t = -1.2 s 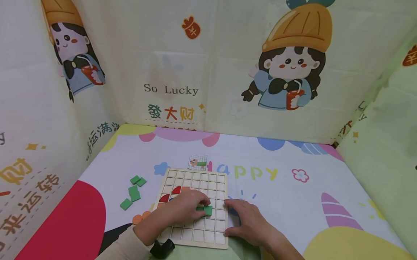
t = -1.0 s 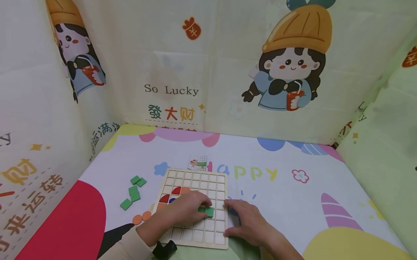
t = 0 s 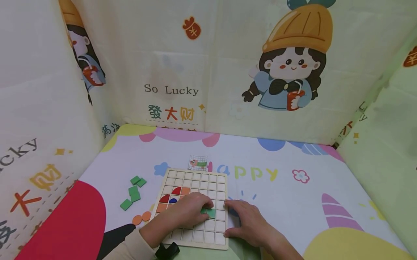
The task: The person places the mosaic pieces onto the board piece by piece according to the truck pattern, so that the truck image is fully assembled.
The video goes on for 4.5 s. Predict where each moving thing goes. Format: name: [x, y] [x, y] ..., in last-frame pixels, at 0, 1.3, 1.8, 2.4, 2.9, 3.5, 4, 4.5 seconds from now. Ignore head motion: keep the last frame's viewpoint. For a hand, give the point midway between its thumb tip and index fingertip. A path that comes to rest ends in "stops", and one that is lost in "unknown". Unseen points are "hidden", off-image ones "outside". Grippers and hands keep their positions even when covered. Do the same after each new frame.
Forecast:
left hand: [211, 216] [211, 216] [210, 215] [196, 205] [168, 197] [136, 200] [122, 203] [123, 207]

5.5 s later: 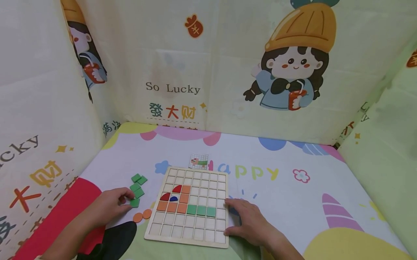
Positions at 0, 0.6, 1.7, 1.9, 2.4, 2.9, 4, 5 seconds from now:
green square mosaic tile: [134, 202] [136, 202] [164, 197] [169, 197] [184, 200] [195, 201] [212, 209] [221, 214]
left hand: [131, 208] [133, 208] [161, 202] [166, 202] [181, 203] [192, 203] [212, 212] [221, 217]

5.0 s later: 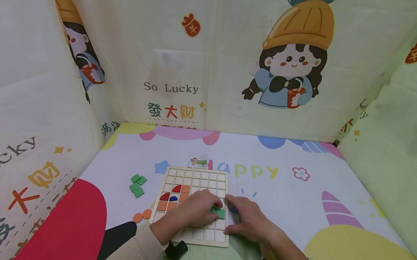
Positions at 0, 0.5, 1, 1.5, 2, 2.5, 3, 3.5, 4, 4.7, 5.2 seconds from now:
left hand: [220, 216] [220, 215] [221, 216] [222, 218] [215, 212] [196, 205] [180, 197] [161, 193] [145, 195] [140, 199] [140, 199]

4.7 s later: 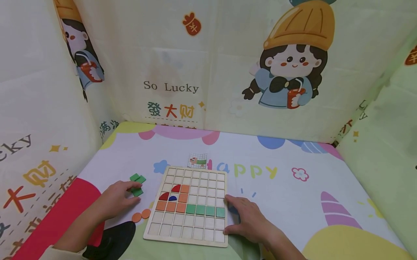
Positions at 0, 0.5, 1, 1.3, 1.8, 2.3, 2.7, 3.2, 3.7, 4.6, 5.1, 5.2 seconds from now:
green square mosaic tile: [137, 192] [137, 193] [138, 193] [139, 193] [139, 194] [140, 194] [140, 194] [142, 191] [161, 189] [190, 194] [202, 197] [204, 197]
left hand: [138, 198] [139, 199] [140, 200] [142, 200] [138, 199] [137, 199] [137, 199] [141, 197] [158, 194] [189, 196] [201, 199] [204, 199]

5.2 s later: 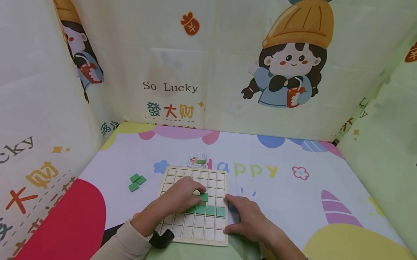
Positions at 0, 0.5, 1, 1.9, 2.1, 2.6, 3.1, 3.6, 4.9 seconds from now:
green square mosaic tile: [204, 196] [212, 199] [217, 202] [219, 201] stops
left hand: [204, 199] [212, 201] [218, 203] [218, 202] [219, 202] [220, 202] [219, 202] [207, 187] [150, 182]

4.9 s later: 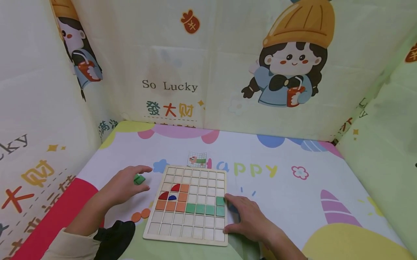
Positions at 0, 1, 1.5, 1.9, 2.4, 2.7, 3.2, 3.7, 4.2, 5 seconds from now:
green square mosaic tile: hidden [132, 186] [134, 188] [139, 190] [144, 192] [144, 192] [150, 188] [173, 191] [193, 194] [206, 199]
left hand: [149, 181] [130, 190] [132, 192] [136, 195] [141, 194] [141, 195] [147, 192] [170, 194] [190, 195] [205, 200]

